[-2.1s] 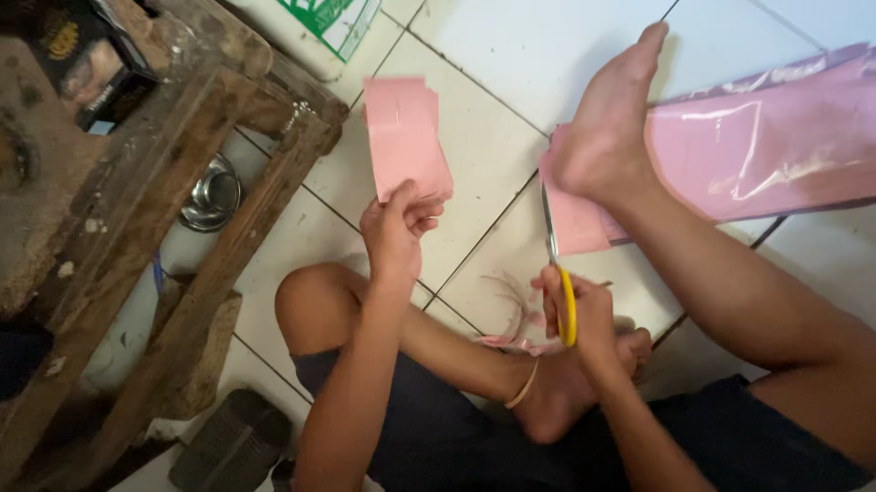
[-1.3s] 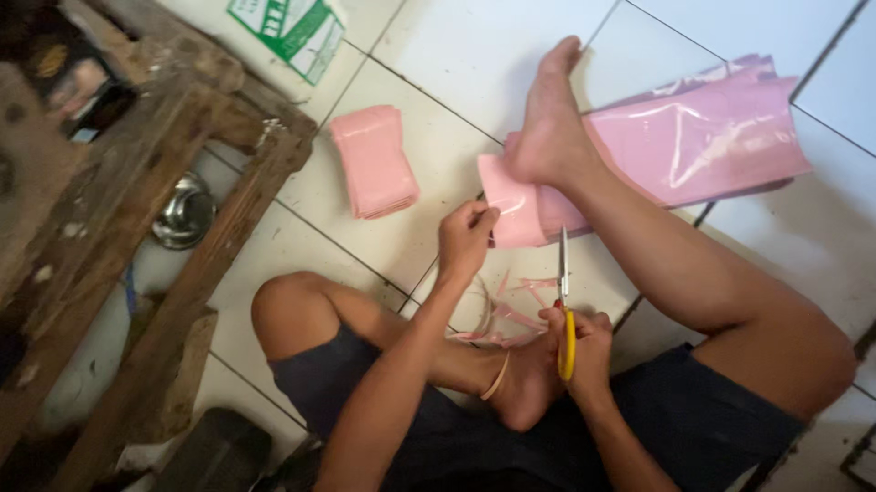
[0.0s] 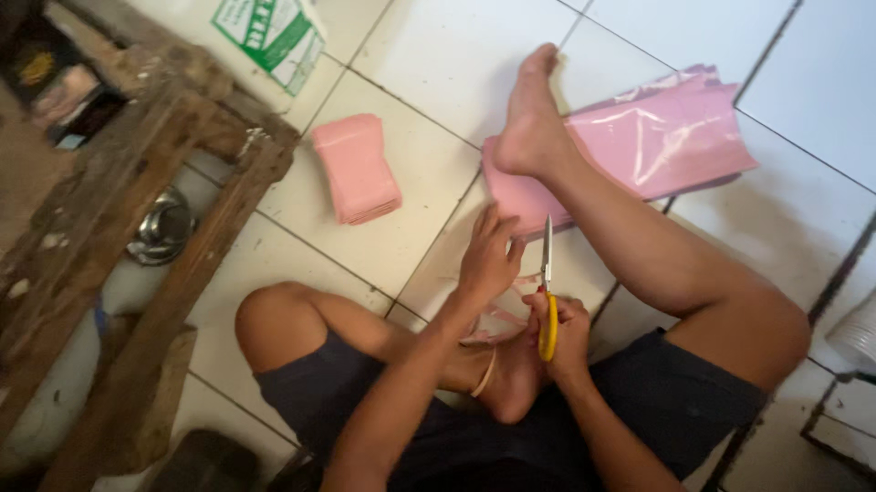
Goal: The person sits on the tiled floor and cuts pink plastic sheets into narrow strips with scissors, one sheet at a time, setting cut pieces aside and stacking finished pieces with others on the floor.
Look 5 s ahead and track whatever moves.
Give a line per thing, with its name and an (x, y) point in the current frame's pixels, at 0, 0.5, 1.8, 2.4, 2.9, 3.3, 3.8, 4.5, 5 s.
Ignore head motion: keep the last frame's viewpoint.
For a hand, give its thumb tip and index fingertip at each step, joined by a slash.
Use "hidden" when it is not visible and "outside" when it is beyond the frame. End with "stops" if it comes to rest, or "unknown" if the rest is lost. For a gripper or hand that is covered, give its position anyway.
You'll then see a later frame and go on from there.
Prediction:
yellow and red handled scissors: (547, 291) (551, 286) (572, 292) (575, 296) (541, 316) (537, 339) (499, 294) (492, 274) (476, 232)
glossy pink plastic sheet: (630, 150) (630, 150) (636, 156) (638, 162) (579, 186) (547, 203) (541, 208) (532, 205) (531, 200)
left hand: (522, 243)/(516, 218) (532, 246)/(527, 227) (531, 226)/(526, 213) (520, 208)/(525, 211) (470, 259)/(476, 258) (459, 257)/(463, 257) (456, 260)/(459, 262) stops
right hand: (531, 295)/(523, 308) (539, 291)/(523, 308) (559, 296)/(542, 309) (562, 299)/(547, 304) (543, 322)/(530, 347) (548, 340)/(519, 364) (492, 300)/(495, 325) (487, 280)/(489, 303) (467, 229)/(471, 263)

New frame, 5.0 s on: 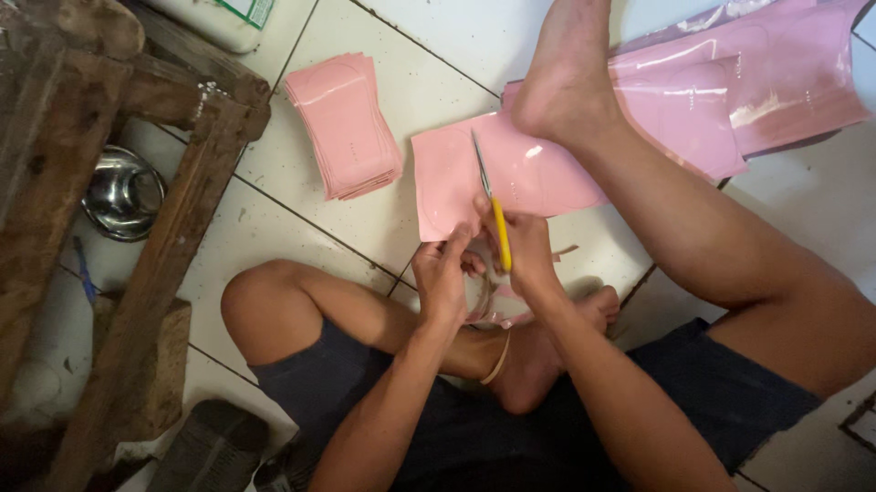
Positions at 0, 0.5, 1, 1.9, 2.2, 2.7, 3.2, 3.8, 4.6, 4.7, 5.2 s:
yellow and red handled scissors: (491, 200) (578, 257) (552, 368) (552, 368) (555, 383) (566, 365) (632, 352) (550, 304) (543, 295) stops
glossy pink plastic sheet: (564, 157) (641, 122) stops
small pink plastic piece: hidden (478, 280) (390, 243) (436, 290) (459, 312) (493, 334) (532, 371) (367, 183) (342, 122) stops
left hand: (463, 227)/(471, 238) (433, 327)/(434, 295) (406, 303)/(395, 264) (450, 344)/(453, 318) (465, 357)/(472, 333) (499, 370)/(511, 348) (487, 392)/(502, 352) (333, 185)/(324, 163) (417, 160)/(401, 147) (484, 209)/(472, 173) outside
right hand: (480, 198)/(484, 237) (529, 284)/(523, 272) (551, 405)/(532, 368) (535, 396)/(533, 368) (539, 412)/(529, 369) (548, 379)/(545, 385) (580, 374)/(572, 352) (527, 315)/(522, 311) (523, 302)/(514, 317) (522, 302)/(512, 312) (517, 304)/(505, 304)

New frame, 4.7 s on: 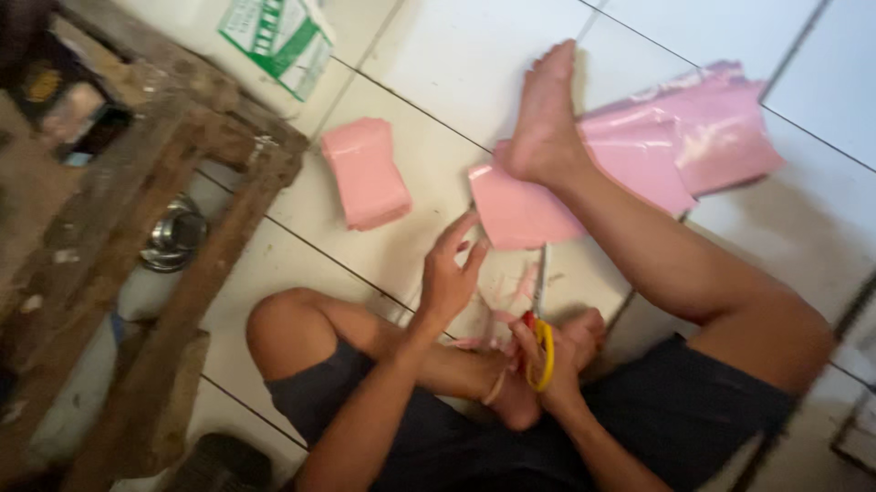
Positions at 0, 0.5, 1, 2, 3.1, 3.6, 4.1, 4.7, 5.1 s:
yellow and red handled scissors: (537, 320) (535, 316) (533, 317) (549, 360) (505, 301) (496, 275) (491, 223) (524, 278) (527, 277)
glossy pink plastic sheet: (609, 172) (609, 172) (609, 172) (542, 209) (532, 212) (534, 211) (538, 208) stops
small pink plastic piece: hidden hidden hidden hidden hidden hidden (455, 220) (362, 161) (365, 171)
left hand: (483, 239)/(472, 211) outside outside (465, 260)/(471, 260) (468, 267)/(475, 267) (469, 265)/(477, 270) (467, 262)/(475, 263) (366, 194)/(372, 191) (365, 212)/(382, 216)
right hand: (518, 327)/(510, 338) (514, 329)/(503, 331) (511, 329)/(503, 334) (548, 371)/(536, 395) (495, 306)/(501, 336) (488, 276)/(486, 307) (486, 225)/(489, 261) (518, 283)/(506, 298) (521, 286)/(509, 300)

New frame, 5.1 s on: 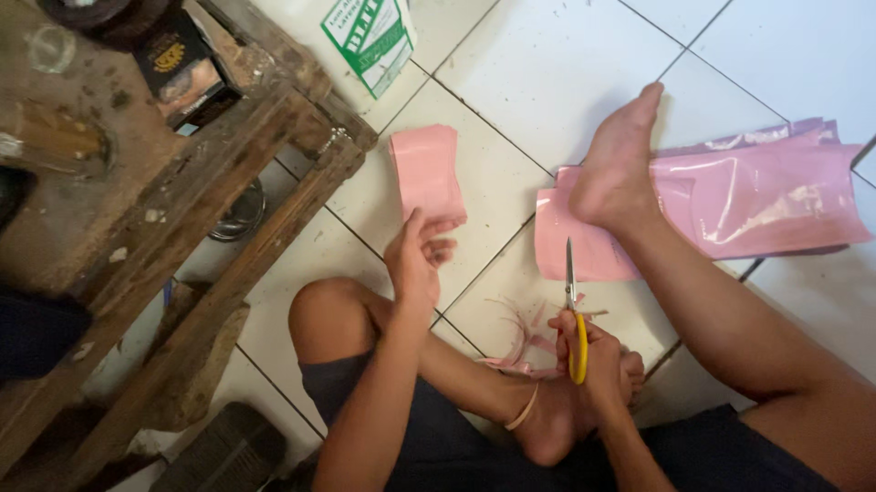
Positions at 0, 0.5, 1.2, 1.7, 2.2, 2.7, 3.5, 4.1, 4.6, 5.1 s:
yellow and red handled scissors: (574, 309) (595, 385) (569, 328) (571, 311) (564, 290) (582, 242) (590, 343) (586, 375) (568, 336) (567, 337)
glossy pink plastic sheet: (602, 239) (586, 238) (584, 245) (583, 244) (581, 240) (600, 244) (600, 244) (567, 240) stops
small pink plastic piece: hidden hidden hidden hidden hidden (480, 207) (432, 180) stops
left hand: (423, 218)/(438, 224) (514, 268)/(523, 268) (530, 277)/(532, 277) (531, 279)/(533, 280) (532, 280)/(537, 286) (484, 255)/(489, 254) (529, 258)/(537, 269) (536, 276)/(537, 275) (538, 284)/(541, 280) (534, 284)/(539, 281)
right hand: (566, 316)/(550, 328) (587, 390)/(571, 421) (561, 332)/(548, 349) (565, 320)/(560, 341) (555, 295)/(560, 327) (574, 252)/(561, 275) (584, 353)/(574, 374) (597, 383)/(563, 400) (562, 343)/(545, 359) (557, 339)/(550, 359)

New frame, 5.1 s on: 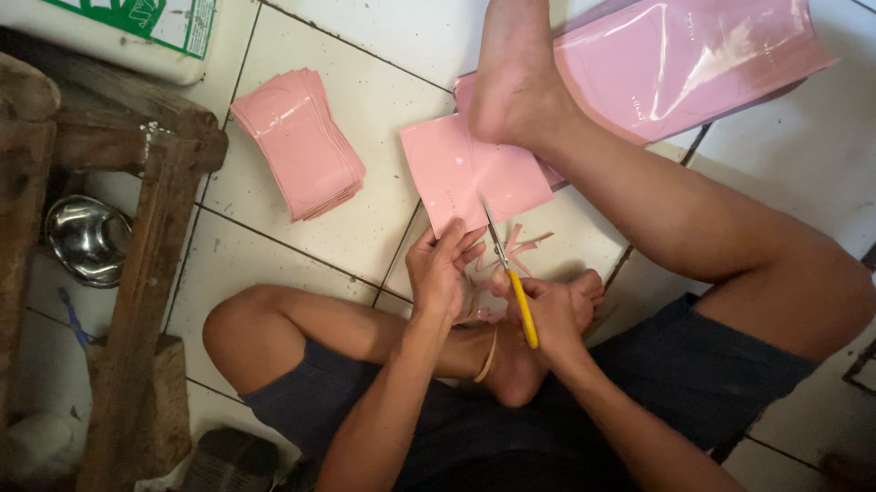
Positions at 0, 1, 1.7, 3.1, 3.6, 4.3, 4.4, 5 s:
yellow and red handled scissors: (508, 268) (488, 215) (501, 211) (557, 262) (551, 253) (550, 301) (553, 303) (546, 328)
glossy pink plastic sheet: (475, 171) (476, 174) (509, 173) (484, 167) (448, 218) (485, 314) (492, 316) (351, 215)
small pink plastic piece: hidden hidden (396, 212) (288, 141) stops
left hand: (457, 224)/(463, 216) (457, 224)/(464, 226) (399, 231)/(405, 219) (456, 177)/(455, 179) (420, 239)/(415, 212) (452, 327)/(452, 296) (458, 330)/(460, 300) (321, 228)/(326, 224)
right hand: (497, 274)/(497, 294) (479, 221)/(477, 252) (495, 219)/(482, 246) (543, 276)/(541, 286) (541, 265)/(532, 276) (534, 311)/(522, 298) (538, 318)/(531, 308) (538, 339)/(524, 346)

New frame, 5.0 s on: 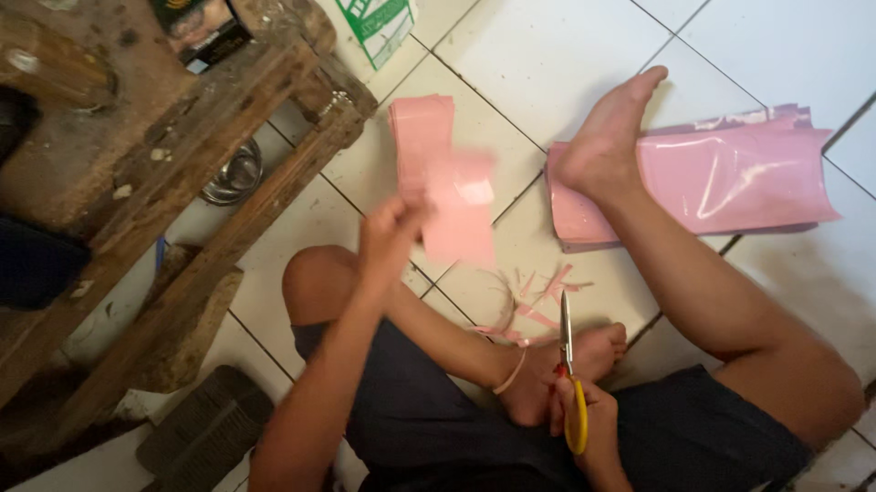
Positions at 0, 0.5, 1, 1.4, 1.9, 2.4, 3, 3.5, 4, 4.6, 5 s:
yellow and red handled scissors: (569, 372) (571, 358) (571, 362) (574, 359) (565, 360) (565, 360) (536, 318) (521, 303) (510, 268) (544, 321) (565, 361)
glossy pink plastic sheet: (458, 208) (426, 141) (426, 150) stops
glossy pink plastic sheet: (695, 182) (695, 182) (695, 182) (695, 182) (701, 184) (680, 189) (658, 195) (659, 193) (661, 189) (661, 192) (639, 203)
left hand: (428, 212)/(430, 212) (405, 153)/(407, 150) (565, 248)/(566, 221) (600, 261)/(595, 229) (572, 216)/(573, 224) (528, 223)/(532, 226) (502, 253)/(503, 260) (499, 255)/(501, 265) (492, 256)/(493, 267) (491, 318)/(486, 322) (504, 247)/(511, 246)
right hand: (560, 379)/(544, 385) (561, 364)/(544, 372) (558, 367)/(545, 373) (561, 364)/(553, 384) (551, 366)/(542, 377) (551, 365)/(542, 369) (542, 326)/(522, 348) (512, 309)/(516, 336) (502, 271)/(506, 303) (539, 336)/(533, 335) (567, 363)/(543, 387)

